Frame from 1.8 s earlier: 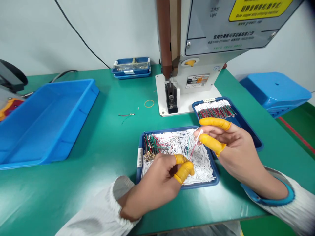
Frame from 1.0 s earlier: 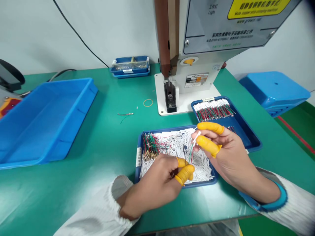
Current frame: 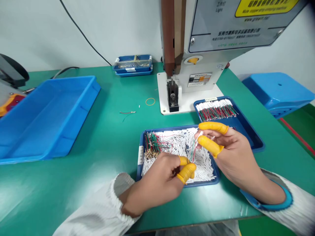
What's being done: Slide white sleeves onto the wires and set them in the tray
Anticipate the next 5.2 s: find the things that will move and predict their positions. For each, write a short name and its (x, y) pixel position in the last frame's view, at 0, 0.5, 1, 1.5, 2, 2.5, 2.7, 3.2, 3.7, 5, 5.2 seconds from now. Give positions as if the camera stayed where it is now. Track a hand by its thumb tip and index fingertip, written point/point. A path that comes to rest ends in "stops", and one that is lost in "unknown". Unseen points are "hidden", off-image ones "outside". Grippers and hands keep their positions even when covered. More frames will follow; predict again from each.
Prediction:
red, green and black wire assembly: (192, 155) (193, 155) (193, 155) (194, 154) (193, 154) (191, 153) (188, 147) (187, 142) (191, 145) (197, 163) (197, 163)
small bunch of white sleeves: (198, 136) (199, 136) (198, 137) (200, 135) (199, 136) (193, 142) (188, 150) (187, 146) (188, 150) hidden hidden
left hand: (192, 171)/(181, 183) (192, 173)/(180, 184) (189, 174)/(181, 183) (188, 175)/(181, 183) (188, 175)/(181, 182) (190, 170)/(182, 180) (186, 164)/(185, 177) (181, 158)/(186, 172) (188, 159)/(192, 173) (189, 180)/(188, 193) (191, 182)/(187, 194)
right hand: (197, 141)/(202, 129) (198, 140)/(202, 127) (197, 141)/(201, 129) (199, 140)/(203, 127) (199, 142)/(202, 128) (193, 148)/(196, 134) (189, 153)/(192, 143) (194, 148)/(192, 139) (189, 156)/(194, 146) (203, 136)/(197, 125) (201, 136)/(196, 128)

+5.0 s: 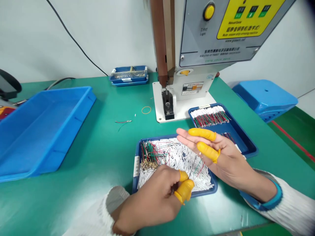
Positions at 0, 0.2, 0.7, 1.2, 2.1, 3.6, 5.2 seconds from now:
red, green and black wire assembly: (194, 172) (194, 172) (196, 172) (195, 171) (184, 157) (192, 163) (187, 161)
small bunch of white sleeves: hidden hidden hidden hidden (184, 162) (186, 167) (186, 170)
left hand: (187, 191)/(186, 206) (189, 193)/(186, 207) (189, 194)/(187, 205) (188, 190)/(187, 203) (181, 172)/(180, 187) (187, 182)/(185, 178) (191, 178)/(185, 179)
right hand: (198, 145)/(191, 134) (196, 145)/(190, 137) (194, 146)/(190, 142) (193, 153)/(184, 141) (187, 165)/(186, 152) (188, 167)/(187, 152) (190, 165)/(185, 157)

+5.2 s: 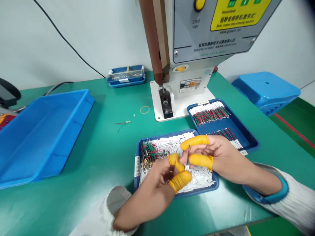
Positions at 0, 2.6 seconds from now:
right hand: (191, 164)/(185, 155) (181, 145)/(177, 138)

